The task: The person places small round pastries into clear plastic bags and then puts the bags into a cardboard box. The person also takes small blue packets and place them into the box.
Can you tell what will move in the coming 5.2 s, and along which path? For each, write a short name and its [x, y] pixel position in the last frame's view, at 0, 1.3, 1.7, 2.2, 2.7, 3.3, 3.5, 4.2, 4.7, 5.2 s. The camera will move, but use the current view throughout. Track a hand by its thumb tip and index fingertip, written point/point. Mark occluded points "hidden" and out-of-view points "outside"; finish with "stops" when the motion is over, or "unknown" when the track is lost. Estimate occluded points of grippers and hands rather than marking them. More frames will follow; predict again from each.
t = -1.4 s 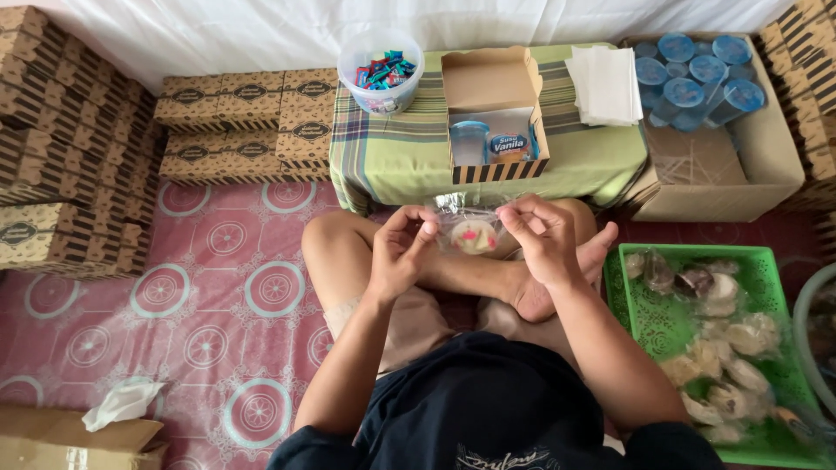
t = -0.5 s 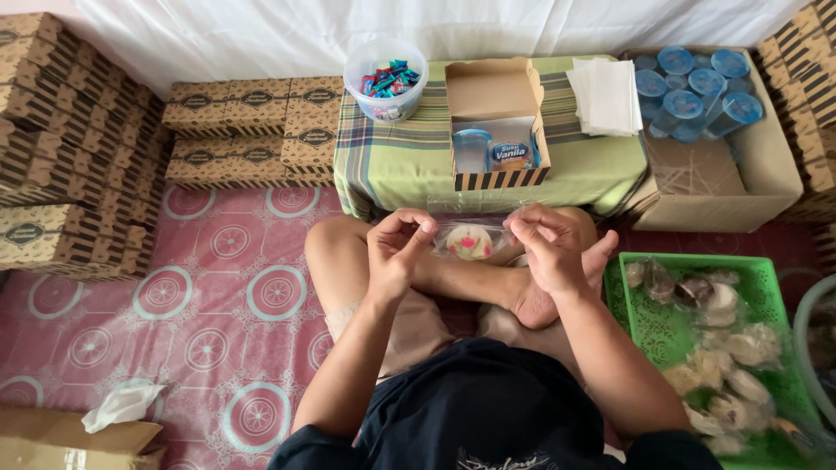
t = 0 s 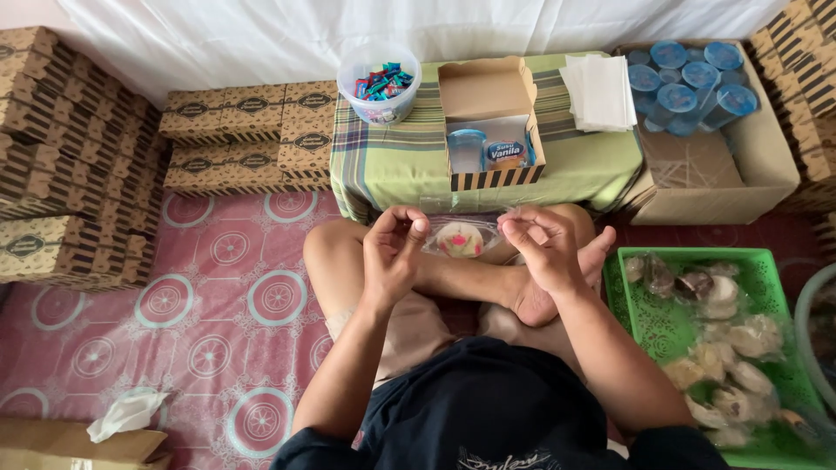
round white and pink pastry in a clear bag: [458, 239] [473, 235] [476, 232] [475, 222] [470, 225] [492, 204] [492, 205] [481, 219] [471, 228] [459, 232]
left hand: [426, 220]/[426, 219] [467, 221]/[482, 193] [463, 218]/[469, 200] [448, 203]/[450, 199] [468, 204]/[469, 191] [461, 246]/[441, 216] [458, 238]/[438, 213] [443, 210]/[443, 208] [425, 209]/[431, 200] [429, 207]/[431, 215]
right hand: [503, 223]/[500, 218] [513, 238]/[517, 221] [517, 222]/[513, 224] [523, 217]/[517, 221] [484, 239]/[493, 193] [518, 186]/[520, 201] [525, 187]/[524, 202] [509, 202]/[510, 214] [507, 202]/[496, 210] [496, 209]/[490, 215]

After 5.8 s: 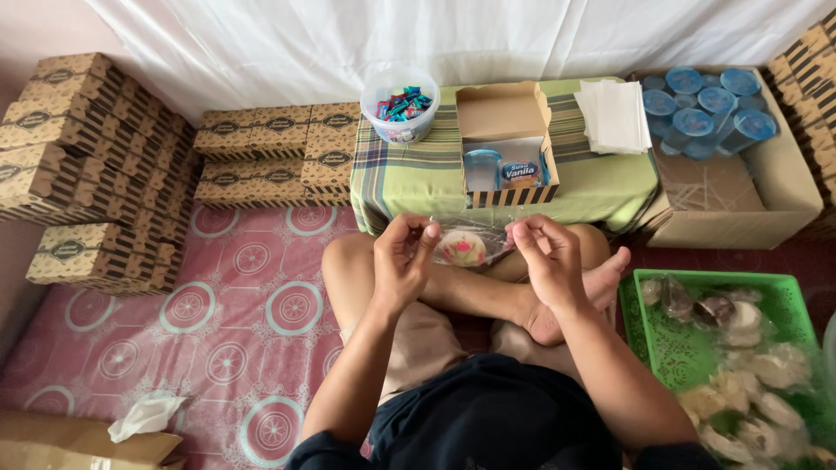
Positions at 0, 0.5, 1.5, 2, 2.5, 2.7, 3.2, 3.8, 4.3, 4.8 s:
round white and pink pastry in a clear bag: [461, 248] [472, 252] [469, 252] [471, 256] [494, 251] [482, 248] stops
left hand: [439, 229]/[437, 234] [439, 229]/[439, 230] [443, 234]/[441, 234] [439, 231]/[438, 222] [458, 240]/[454, 232] [451, 234]/[451, 228] [447, 230]/[451, 226] [451, 239]/[451, 235] [448, 240]/[449, 236] [443, 234]/[445, 232]
right hand: [515, 225]/[508, 233] [525, 223]/[514, 219] [524, 235]/[536, 210] [514, 233]/[535, 213] [522, 227]/[541, 203] [527, 229]/[539, 206] [531, 229]/[531, 227] [531, 236]/[527, 225] [518, 241]/[522, 225] [525, 236]/[534, 215]

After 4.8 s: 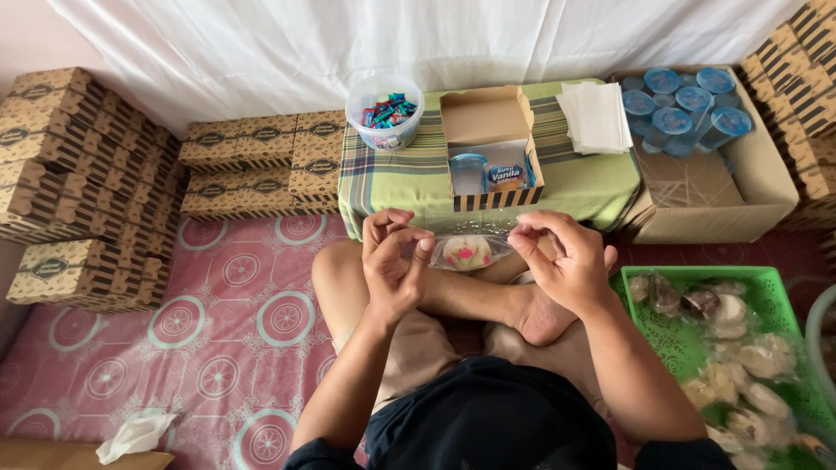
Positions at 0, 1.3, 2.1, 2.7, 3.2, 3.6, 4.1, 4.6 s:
round white and pink pastry in a clear bag: [465, 252] [463, 251] [506, 261] [485, 265] [531, 243] [540, 242] [507, 263] [495, 274]
left hand: [430, 235]/[432, 233] [431, 242]/[431, 238] [488, 254]/[479, 226] [465, 254]/[466, 224] [413, 316]/[381, 283] [427, 334]/[420, 330] [479, 246]/[456, 214] [497, 264]/[484, 229]
right hand: [511, 234]/[519, 213] [508, 230]/[511, 228] [513, 237]/[516, 219] [515, 246]/[523, 224] [551, 228]/[563, 209] [559, 231]/[572, 214] [546, 247]/[565, 228] [514, 270]/[516, 236]

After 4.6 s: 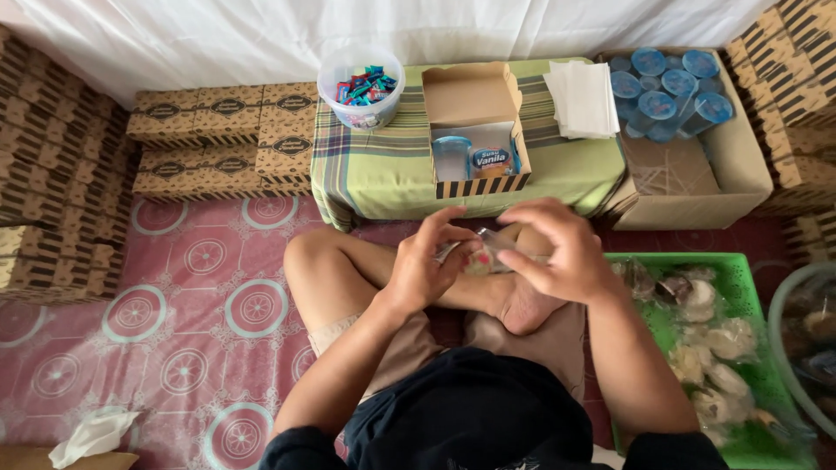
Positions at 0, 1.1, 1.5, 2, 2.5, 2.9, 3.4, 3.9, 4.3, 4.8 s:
round white and pink pastry in a clear bag: [478, 258] [474, 262] [479, 271] [479, 277] [486, 281] [488, 283] [492, 285] [464, 261] [473, 222] [489, 135]
left hand: [480, 248]/[467, 211] [471, 258]/[460, 214] [466, 255]/[469, 220] [470, 263]/[465, 225] [474, 264]/[471, 230] [483, 263]/[477, 234] [483, 268]/[482, 221] [462, 248]/[456, 232] [444, 205]/[432, 193] [458, 132]/[446, 117]
right hand: [498, 255]/[500, 219] [485, 247]/[483, 245] [482, 254]/[485, 255] [485, 259]/[485, 260] [483, 268]/[489, 260] [474, 273]/[488, 266] [482, 269]/[490, 262] [499, 261]/[499, 249] [514, 209]/[525, 190] [527, 117]/[536, 100]

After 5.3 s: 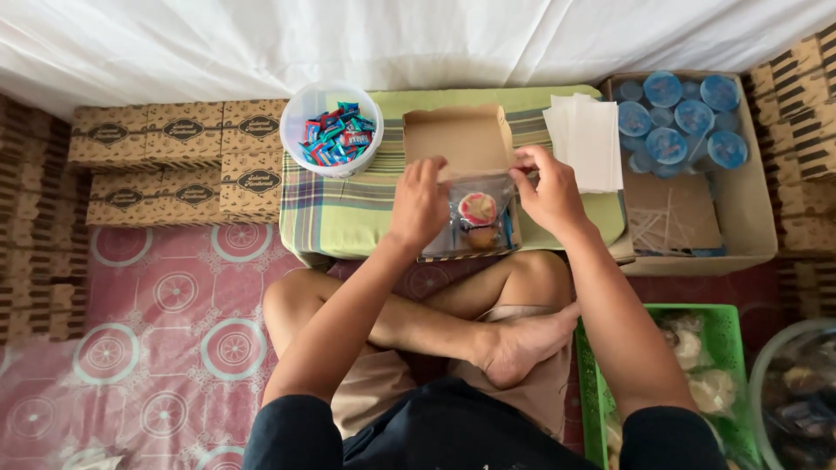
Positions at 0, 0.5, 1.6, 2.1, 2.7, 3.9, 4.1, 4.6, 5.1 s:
round white and pink pastry in a clear bag: [478, 208] [482, 214] [480, 236] [480, 235] [488, 207] [484, 190] [485, 187] [477, 183] [477, 183]
left hand: [447, 184]/[445, 163] [469, 211]/[463, 198] [465, 215]/[460, 202] [476, 243]/[466, 230] [478, 211]/[482, 188] [467, 202]/[461, 185] [471, 200]/[468, 179] [325, 129]/[332, 119] [362, 126]/[353, 117]
right hand: [511, 172]/[517, 156] [505, 193]/[509, 180] [501, 221]/[501, 215] [496, 245]/[498, 226] [494, 214]/[510, 200] [492, 198]/[500, 179] [491, 197]/[499, 178] [539, 203]/[537, 194] [537, 198]/[534, 192]

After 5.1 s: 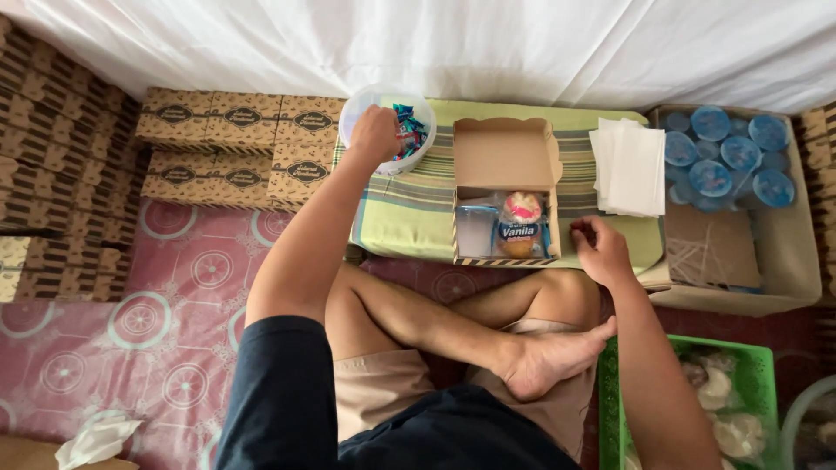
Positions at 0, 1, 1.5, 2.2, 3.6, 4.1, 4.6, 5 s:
patterned cardboard snack box: [506, 208] [506, 208] [506, 208] [506, 208] [502, 238] [495, 243] [494, 244] [471, 275]
small blue candy packet: hidden [506, 261] [514, 239] [507, 245] hidden hidden hidden hidden
left hand: [404, 142]/[396, 132] [509, 263]/[506, 254] [499, 248]/[494, 243] [431, 181]/[429, 188] [433, 251]/[456, 205] [471, 281]/[471, 238] [459, 266]/[441, 228] [436, 299]/[388, 278]
right hand: [573, 233]/[571, 226] [525, 268]/[517, 256] [522, 243]/[530, 233] [578, 187]/[573, 182] [560, 229]/[549, 205] [525, 263]/[538, 224] [515, 264]/[542, 229] [506, 298]/[532, 270]

